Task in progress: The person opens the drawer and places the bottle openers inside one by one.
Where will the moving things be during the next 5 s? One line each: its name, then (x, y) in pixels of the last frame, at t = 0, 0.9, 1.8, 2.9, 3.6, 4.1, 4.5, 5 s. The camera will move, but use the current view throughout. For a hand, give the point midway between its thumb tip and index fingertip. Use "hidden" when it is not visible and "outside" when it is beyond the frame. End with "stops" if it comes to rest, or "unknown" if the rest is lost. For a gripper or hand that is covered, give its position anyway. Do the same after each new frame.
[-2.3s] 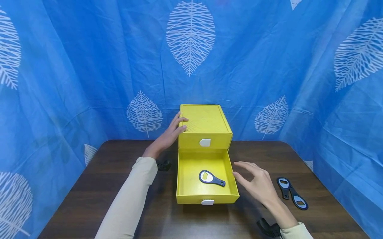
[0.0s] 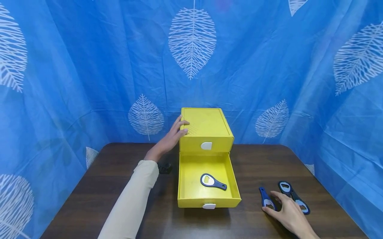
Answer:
blue bottle opener: (266, 200) (266, 199) (268, 192) (263, 185) (253, 181) (248, 179) (243, 179) (231, 178)
right hand: (268, 201) (267, 202) (269, 195) (265, 187) (253, 183) (248, 181) (243, 180) (232, 179)

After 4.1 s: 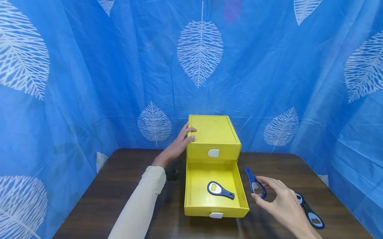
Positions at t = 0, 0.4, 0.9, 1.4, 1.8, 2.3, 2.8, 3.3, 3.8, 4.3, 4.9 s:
blue bottle opener: (255, 184) (250, 183) (237, 182) (230, 180) (225, 178) (218, 177) (210, 177) (204, 176) (202, 176) (201, 178) (201, 189)
right hand: (256, 187) (250, 186) (239, 185) (231, 183) (227, 182) (220, 180) (210, 180) (204, 180) stops

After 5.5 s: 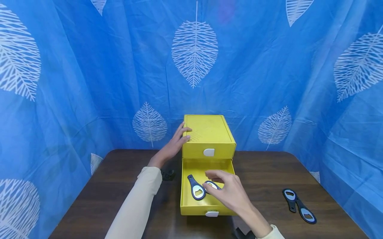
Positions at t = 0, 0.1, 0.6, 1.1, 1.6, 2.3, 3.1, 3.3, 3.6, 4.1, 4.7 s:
right hand: (205, 181) (207, 183) (213, 189) (217, 196) (220, 202) (221, 213) (218, 215) (217, 215) (218, 215) (219, 212) (218, 204)

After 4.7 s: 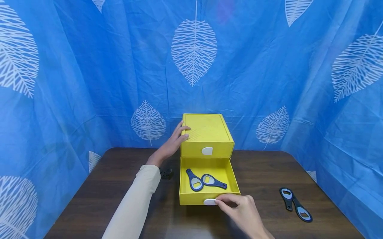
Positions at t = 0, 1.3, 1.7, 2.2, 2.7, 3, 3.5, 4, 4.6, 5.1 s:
yellow drawer with white handle: (208, 183) (207, 177) (207, 176) (207, 174) (207, 172) (206, 170) (206, 168) (206, 166) (205, 164) (205, 163)
right hand: (216, 202) (215, 191) (215, 188) (214, 183) (213, 179) (213, 176) (212, 172) (212, 168) stops

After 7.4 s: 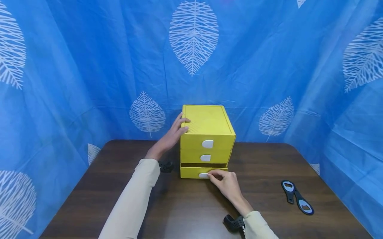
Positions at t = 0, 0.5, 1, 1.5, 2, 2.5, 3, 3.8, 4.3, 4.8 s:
yellow drawer with white handle: (203, 172) (204, 172) (205, 173) (204, 174) (205, 177) (206, 180) (207, 183) stops
right hand: (209, 175) (210, 178) (211, 178) (211, 180) (211, 186) (213, 192) (213, 198) (213, 202) stops

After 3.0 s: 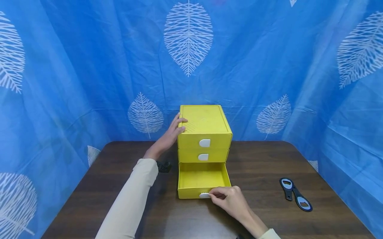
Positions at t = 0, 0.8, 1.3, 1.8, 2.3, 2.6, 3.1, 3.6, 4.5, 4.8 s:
right hand: (211, 196) (210, 200) (210, 201) (211, 201) (220, 191) (229, 183) (247, 171) (266, 168) (287, 174) (289, 178)

